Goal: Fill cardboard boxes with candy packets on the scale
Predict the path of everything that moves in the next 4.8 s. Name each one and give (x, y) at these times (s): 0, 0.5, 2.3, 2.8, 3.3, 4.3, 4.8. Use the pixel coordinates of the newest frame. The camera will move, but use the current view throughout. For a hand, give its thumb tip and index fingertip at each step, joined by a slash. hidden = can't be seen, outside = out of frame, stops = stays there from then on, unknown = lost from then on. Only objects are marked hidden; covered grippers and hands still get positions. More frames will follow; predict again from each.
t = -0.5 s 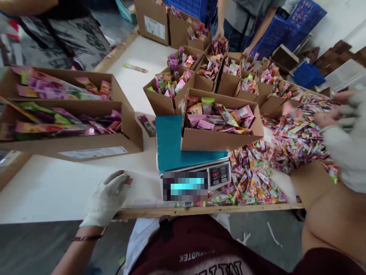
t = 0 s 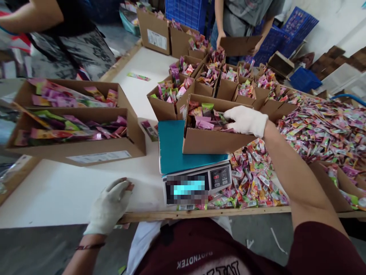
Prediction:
cardboard box of candy: (217, 128) (217, 128) (217, 128) (217, 128) (217, 128) (225, 131) (159, 156)
bunch of pink candy packets: (224, 121) (297, 109) hidden hidden hidden hidden hidden
long orange and pink candy packet: hidden hidden (269, 136) (264, 130) (320, 141) (233, 188) hidden
right hand: (219, 121)/(229, 121) (300, 120)/(303, 123) (302, 117)/(286, 129) (277, 129)/(270, 132) (349, 150)/(338, 162) (243, 191)/(238, 190) (233, 121)/(230, 107)

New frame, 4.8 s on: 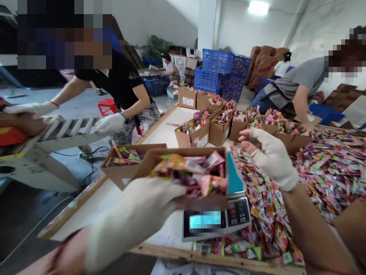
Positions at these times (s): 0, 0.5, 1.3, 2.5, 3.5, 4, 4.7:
cardboard box of candy: (186, 177) (167, 155) (149, 133) stops
cardboard box of candy: (193, 132) (191, 138) (212, 153) (219, 155) stops
purple candy packet: hidden hidden hidden hidden hidden (292, 150) (288, 158)
right hand: (237, 146)/(235, 137) (202, 131)/(198, 130) (228, 158)/(222, 162) (225, 144)/(224, 141) (265, 192)/(260, 187) (286, 159)/(280, 152) (284, 157)/(283, 151)

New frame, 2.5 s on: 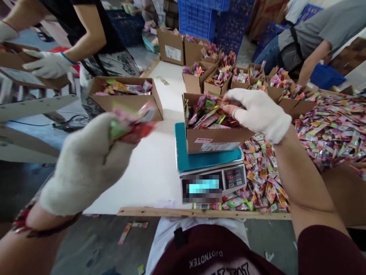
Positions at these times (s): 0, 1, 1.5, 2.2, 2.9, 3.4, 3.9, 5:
cardboard box of candy: (216, 124) (216, 124) (216, 124) (216, 124) (220, 121) (219, 121) (197, 122) (143, 95)
cardboard box of candy: hidden hidden hidden hidden hidden (213, 78) (213, 78) (192, 75)
purple candy packet: hidden hidden (307, 119) (295, 128) hidden hidden hidden hidden
right hand: (225, 110)/(224, 107) (258, 159)/(253, 154) (296, 130)/(290, 121) (291, 127)/(290, 120) (266, 137)/(266, 134) (275, 161)/(271, 157) (231, 64)/(225, 59) (216, 80)/(211, 79)

